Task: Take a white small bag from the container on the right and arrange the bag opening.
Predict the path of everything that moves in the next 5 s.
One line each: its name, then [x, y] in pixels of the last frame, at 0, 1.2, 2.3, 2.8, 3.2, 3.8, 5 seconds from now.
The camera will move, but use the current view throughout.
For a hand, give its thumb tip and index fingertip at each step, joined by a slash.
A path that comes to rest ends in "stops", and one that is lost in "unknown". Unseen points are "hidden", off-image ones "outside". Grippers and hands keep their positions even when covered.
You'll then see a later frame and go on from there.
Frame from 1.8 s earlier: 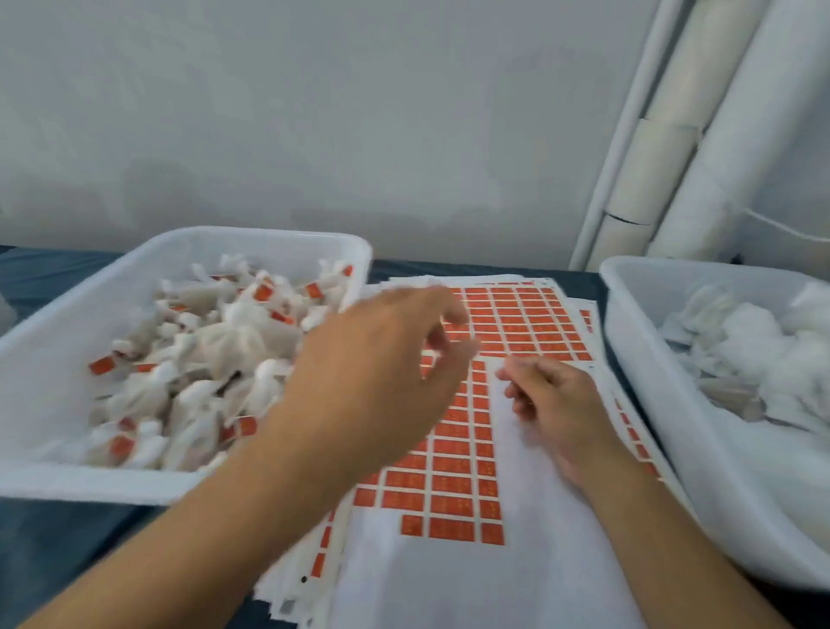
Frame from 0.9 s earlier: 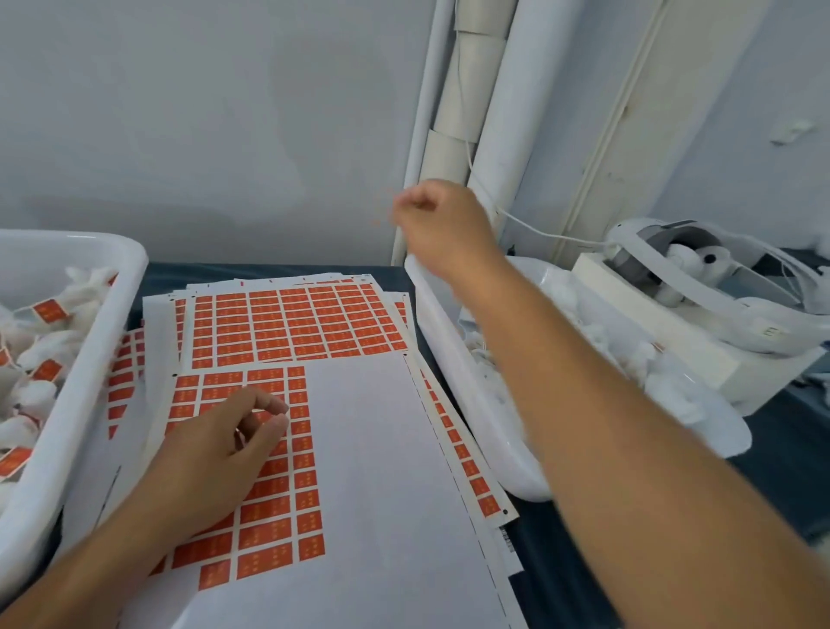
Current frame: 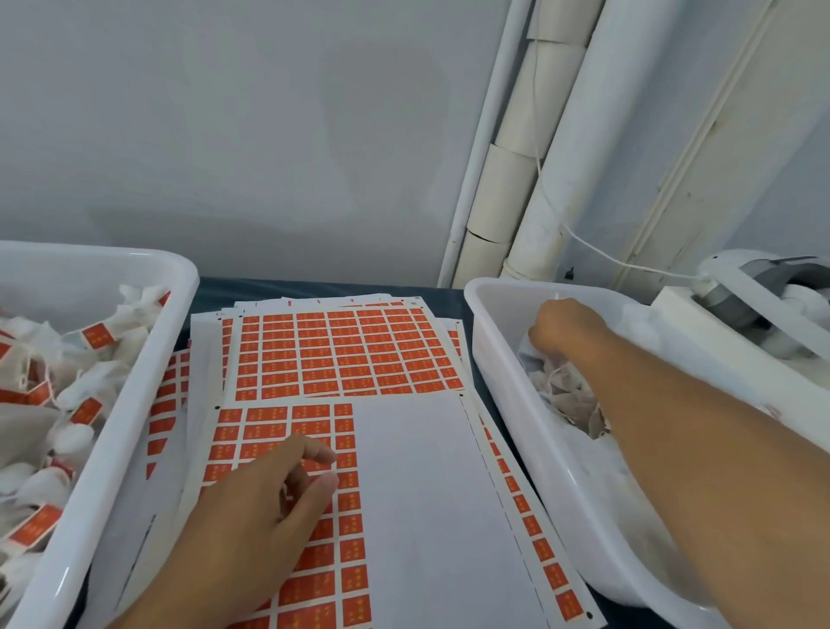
small white drawstring bag: hidden [301, 437] [352, 479] [355, 500] [344, 503] [361, 458] [290, 441]
left hand: [336, 475]/[331, 458] [293, 421]/[309, 442] [341, 470]/[338, 494] [347, 474]/[346, 491] [366, 510]/[348, 508] [318, 442]/[349, 474] [326, 469]/[309, 496]
right hand: [542, 354]/[549, 345] [321, 385]/[318, 406] [348, 397]/[348, 433] [366, 385]/[350, 403] [410, 361]/[387, 377] [396, 374]/[375, 377] [341, 405]/[315, 418]

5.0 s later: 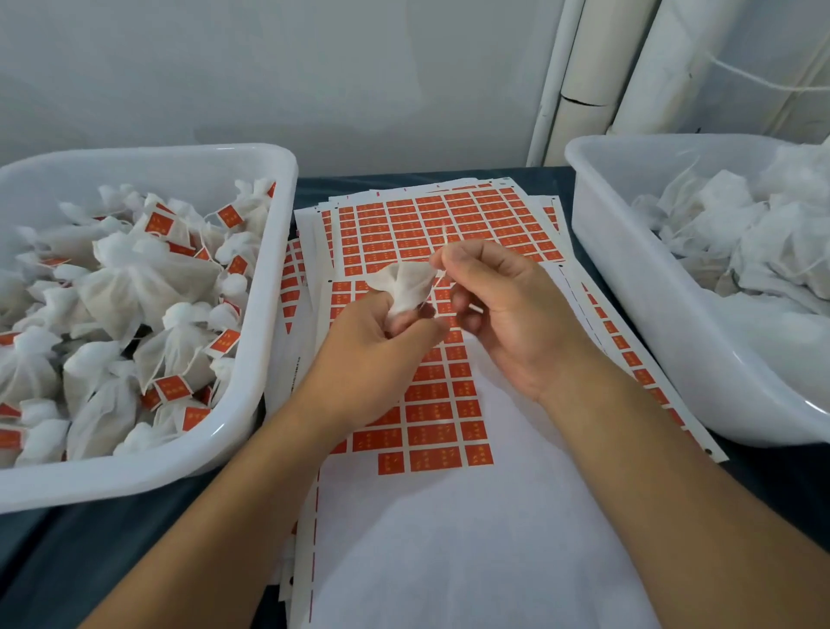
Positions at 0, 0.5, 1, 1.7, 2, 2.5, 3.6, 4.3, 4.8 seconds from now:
small white drawstring bag: [403, 285] [418, 317] [433, 348] [417, 352] [423, 330] [435, 321] [433, 314] [431, 327] [437, 319]
left hand: [437, 314]/[424, 337] [443, 316]/[470, 369] [391, 296]/[416, 347] [371, 289]/[413, 305] [368, 285]/[400, 308] [403, 283]/[423, 296] [417, 272]/[422, 288] [415, 279]/[413, 286] [414, 292]/[421, 287]
right hand: [448, 250]/[426, 259] [418, 290]/[402, 296] [415, 297]/[410, 299] [390, 313]/[382, 297] [394, 332]/[386, 301] [417, 286]/[414, 289] [431, 274]/[414, 280] [426, 286]/[403, 282] [421, 283]/[408, 289]

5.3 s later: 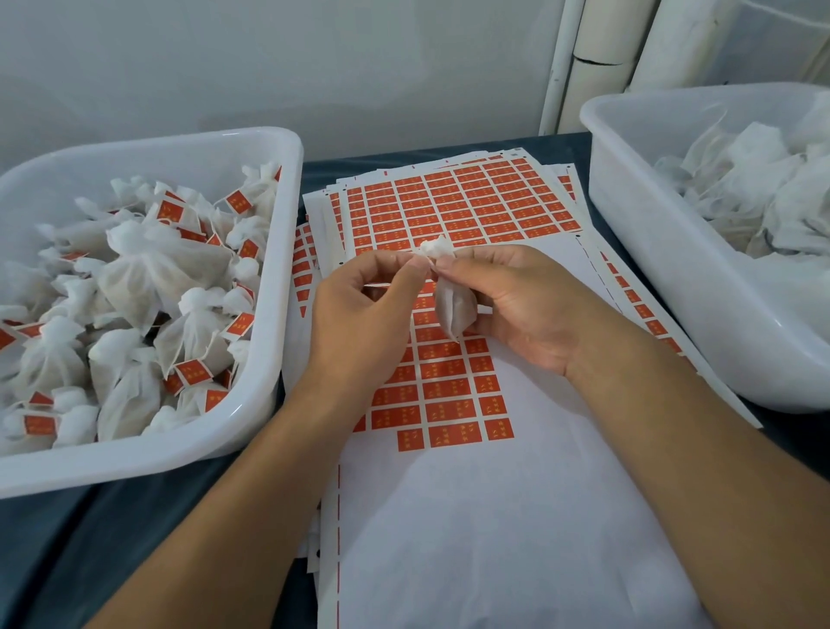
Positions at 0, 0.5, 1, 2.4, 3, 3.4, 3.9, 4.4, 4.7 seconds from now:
small white drawstring bag: [451, 296] [454, 296] [456, 288] [459, 287] [456, 289] [464, 285] [460, 294] [458, 292] [463, 280]
left hand: [417, 246]/[425, 263] [419, 246]/[425, 264] [421, 243]/[442, 257] [425, 247]/[444, 265] [432, 244]/[427, 248] [444, 264]/[438, 244] [434, 261]/[432, 272] [418, 270]/[424, 288] [415, 291]/[423, 291]
right hand: [436, 256]/[423, 282] [437, 252]/[424, 278] [437, 246]/[424, 246] [445, 245]/[427, 243] [442, 248]/[424, 247] [442, 246]/[427, 247] [431, 254]/[426, 260] [430, 248]/[424, 265] [436, 229]/[434, 251]

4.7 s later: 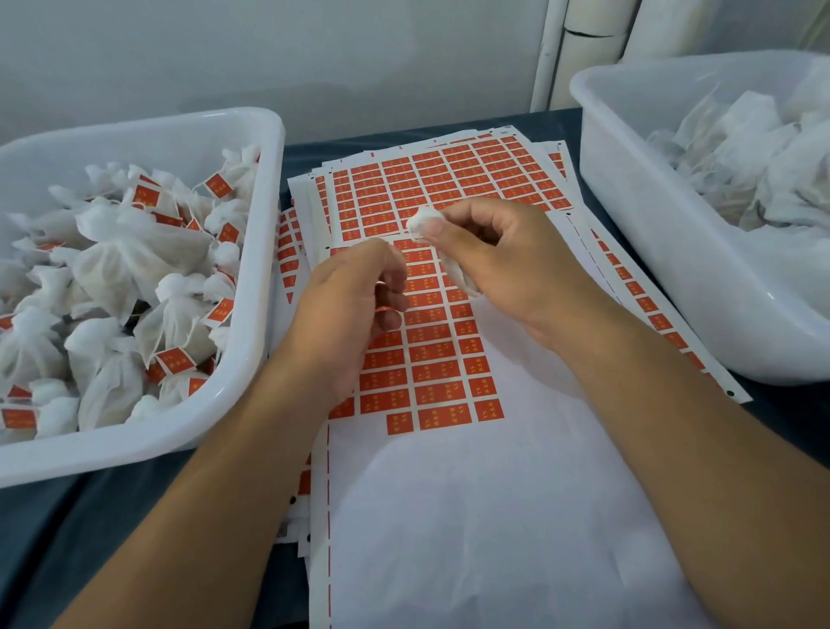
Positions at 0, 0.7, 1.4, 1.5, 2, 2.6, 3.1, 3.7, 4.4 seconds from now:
small white drawstring bag: [450, 259] [446, 266] [441, 266] [443, 270] [451, 257] [444, 259] [441, 265] [484, 253] [419, 304]
left hand: [402, 272]/[410, 272] [410, 226]/[417, 252] [394, 237]/[412, 236] [396, 231]/[425, 236] [414, 224]/[443, 235] [381, 239]/[397, 242] [366, 236]/[375, 238] [339, 221]/[348, 220] [375, 225]/[387, 253]
right hand: [420, 207]/[420, 230] [417, 217]/[409, 235] [413, 224]/[398, 225] [421, 220]/[397, 226] [440, 198]/[416, 202] [436, 201]/[423, 208] [430, 208]/[415, 221] [466, 160]/[415, 197] [392, 242]/[383, 227]

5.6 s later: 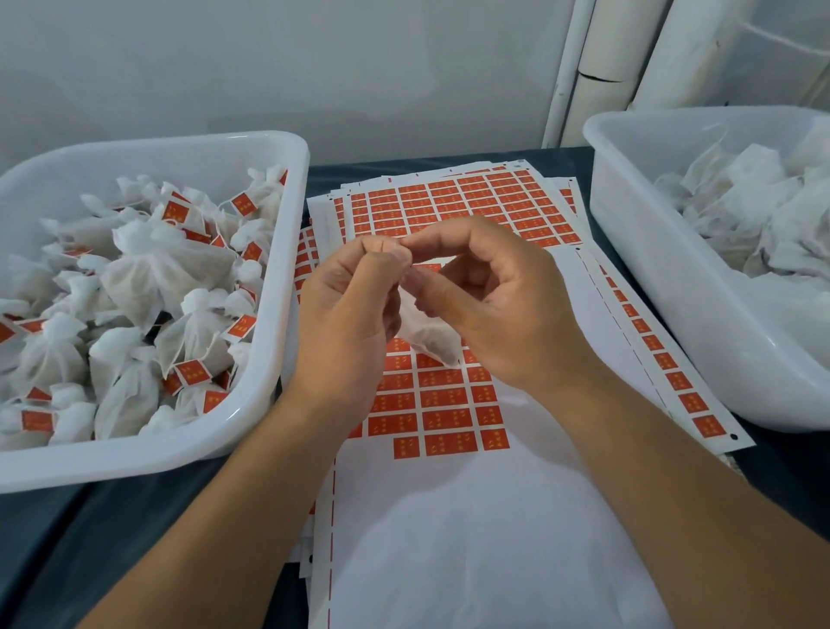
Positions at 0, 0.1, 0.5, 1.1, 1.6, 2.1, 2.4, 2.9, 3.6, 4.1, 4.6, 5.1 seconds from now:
small white drawstring bag: [429, 329] [429, 329] [437, 333] [411, 269] [413, 273] [472, 340] [446, 317] [449, 332] [428, 316] [441, 296] [464, 294] [451, 293]
left hand: [400, 245]/[428, 266] [400, 250]/[428, 270] [399, 251]/[426, 275] [406, 262]/[456, 273] [441, 282]/[451, 315] [453, 304]/[494, 346] [418, 288]/[439, 344] [412, 281]/[452, 308] [381, 265]/[418, 265] [389, 243]/[432, 265] [435, 263]/[473, 276] [434, 256]/[448, 255]
right hand: [408, 263]/[405, 231] [405, 269]/[406, 227] [420, 257]/[406, 254] [426, 271]/[413, 293] [473, 237]/[457, 261] [431, 270]/[414, 279] [432, 261]/[416, 262] [428, 274]/[431, 277] [406, 315]/[393, 280] [418, 292]/[415, 275] [451, 245]/[440, 252] [448, 240]/[429, 241]

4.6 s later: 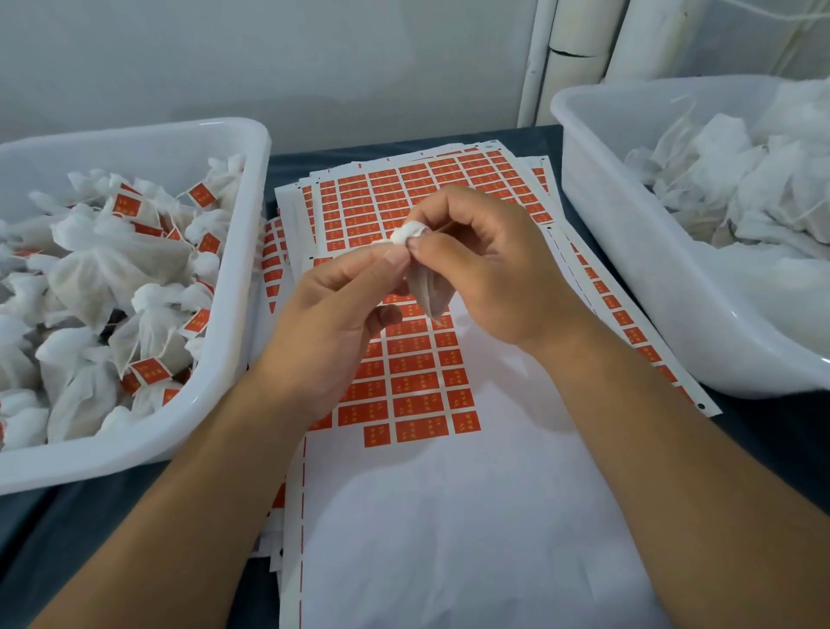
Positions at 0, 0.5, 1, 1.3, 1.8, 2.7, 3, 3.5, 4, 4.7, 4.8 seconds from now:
small white drawstring bag: [427, 276] [411, 276] [411, 278] [411, 276] [419, 278] [431, 290] [427, 286] [426, 293] [426, 281] [424, 287] [420, 288]
left hand: [394, 246]/[435, 258] [390, 238]/[406, 237] [385, 226]/[400, 234] [389, 224]/[394, 235] [394, 249]/[388, 224] [401, 268]/[398, 287] [379, 273]/[397, 302] [358, 257]/[353, 269] [344, 251]/[334, 263] [358, 266]/[372, 270] [354, 262]/[368, 269]
right hand: [410, 227]/[400, 235] [407, 222]/[386, 223] [416, 223]/[389, 232] [417, 223]/[392, 219] [412, 223]/[387, 227] [408, 238]/[399, 255] [399, 235]/[401, 255] [387, 233]/[367, 219] [369, 289]/[373, 235] [381, 267]/[385, 265] [376, 282]/[387, 275]

